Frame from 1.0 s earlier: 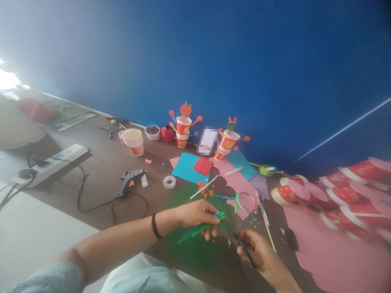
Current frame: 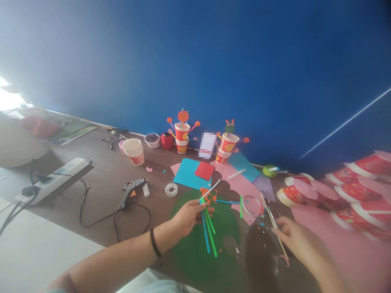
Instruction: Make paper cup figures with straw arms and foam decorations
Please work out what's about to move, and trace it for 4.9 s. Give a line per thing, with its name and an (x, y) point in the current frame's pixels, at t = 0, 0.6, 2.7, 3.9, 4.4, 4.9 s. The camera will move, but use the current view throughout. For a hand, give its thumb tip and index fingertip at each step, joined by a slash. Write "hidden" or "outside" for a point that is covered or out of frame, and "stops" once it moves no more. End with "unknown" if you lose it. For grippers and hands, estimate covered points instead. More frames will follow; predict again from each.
black-handled scissors: (283, 229) (283, 229) (283, 229) (289, 231) (272, 235) (228, 216)
bunch of green and blue straws: (208, 228) (194, 205) (237, 211) stops
red and white paper cup: hidden hidden (188, 190) (208, 210) (211, 213) (212, 214)
left hand: (209, 204)/(210, 205) (197, 251)/(207, 230) (175, 177)/(177, 179) (209, 222)/(211, 197) (220, 229)/(216, 205) (219, 229)/(216, 206)
right hand: (271, 227)/(275, 228) (206, 209)/(199, 201) (221, 233)/(232, 215) (294, 243)/(296, 246) (279, 246)/(281, 238) (251, 217)/(249, 220)

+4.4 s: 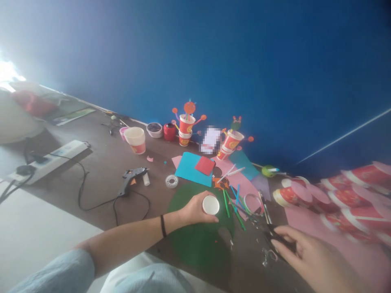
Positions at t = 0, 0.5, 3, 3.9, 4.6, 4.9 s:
black-handled scissors: (269, 232) (228, 211) (202, 195) (224, 202) (218, 206) (221, 203)
right hand: (274, 242)/(276, 234) (252, 214)/(250, 217) (219, 199)/(217, 199) (244, 204)/(249, 209) (239, 206)/(245, 213) unknown

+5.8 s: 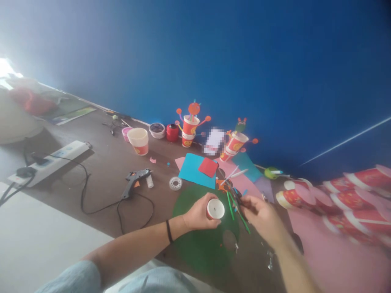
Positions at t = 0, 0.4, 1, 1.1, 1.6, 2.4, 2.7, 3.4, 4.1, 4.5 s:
black-handled scissors: (238, 200) (236, 208) (231, 210) (236, 210) (230, 208) (225, 188) (228, 192) (232, 195) (229, 221) (228, 219)
red and white paper cup: (214, 210) (219, 206) (209, 201) (209, 200) (211, 204) (209, 195) (209, 197) (209, 200) (204, 195) (203, 195)
left hand: (218, 222)/(219, 199) (223, 224)/(222, 196) (209, 204)/(208, 196) (206, 201)/(207, 196) (205, 204)/(208, 200) (216, 191)/(214, 191) (217, 198)/(216, 189) (216, 205)/(215, 191) (210, 203)/(206, 175) (209, 202)/(205, 172)
right hand: (239, 205)/(239, 204) (231, 208)/(227, 212) (223, 210)/(228, 205) (227, 208)/(231, 205) (219, 208)/(226, 203) (217, 191)/(219, 189) (219, 199)/(222, 189) (219, 203)/(225, 196) (226, 228)/(228, 218) (225, 228)/(234, 223)

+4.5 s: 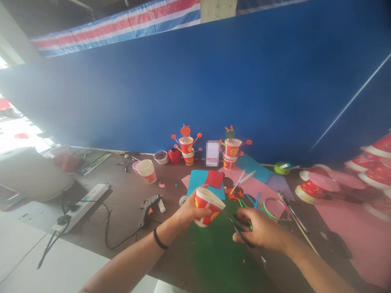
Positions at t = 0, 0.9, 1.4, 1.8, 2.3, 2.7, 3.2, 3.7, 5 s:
black-handled scissors: (238, 226) (243, 226) (245, 226) (249, 221) (238, 206) (235, 208) (237, 207) (234, 210) (237, 214)
red and white paper cup: (208, 207) (208, 207) (207, 201) (207, 202) (219, 221) (224, 228) (221, 228) (221, 235) (214, 200)
left hand: (213, 212)/(207, 184) (210, 211)/(209, 188) (206, 209)/(210, 198) (208, 208)/(210, 197) (224, 238)/(222, 222) (224, 224)/(225, 219) (224, 230)/(224, 215) (223, 230)/(223, 225) (215, 208)/(218, 205)

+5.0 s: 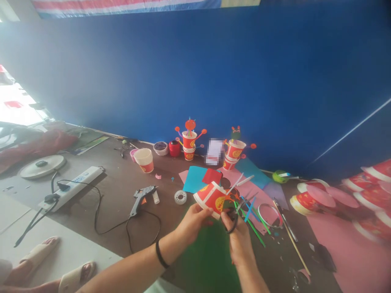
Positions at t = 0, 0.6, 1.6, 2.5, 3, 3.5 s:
black-handled scissors: (233, 216) (230, 238) (231, 239) (233, 244) (299, 235) (300, 235)
red and white paper cup: (212, 199) (217, 199) (220, 203) (223, 204) (220, 214) (217, 224)
left hand: (213, 208)/(215, 205) (218, 209)/(216, 199) (219, 219)/(224, 208) (221, 220)/(223, 210) unknown
right hand: (224, 212)/(222, 211) (222, 245)/(225, 244) (222, 243)/(234, 250) (225, 254)/(232, 255) (301, 241)/(310, 246) (274, 209)/(274, 208)

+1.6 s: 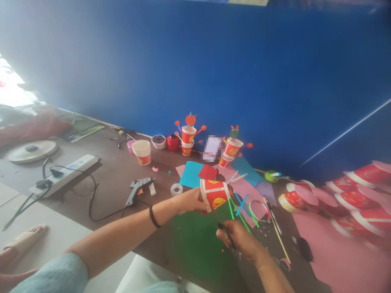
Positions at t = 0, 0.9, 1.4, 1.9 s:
black-handled scissors: (222, 229) (224, 233) (283, 228) (284, 227)
red and white paper cup: (214, 195) (217, 197) (213, 206) (210, 216)
right hand: (214, 232)/(225, 239) (216, 242)/(223, 244) (285, 233)/(291, 238) (263, 204)/(263, 204)

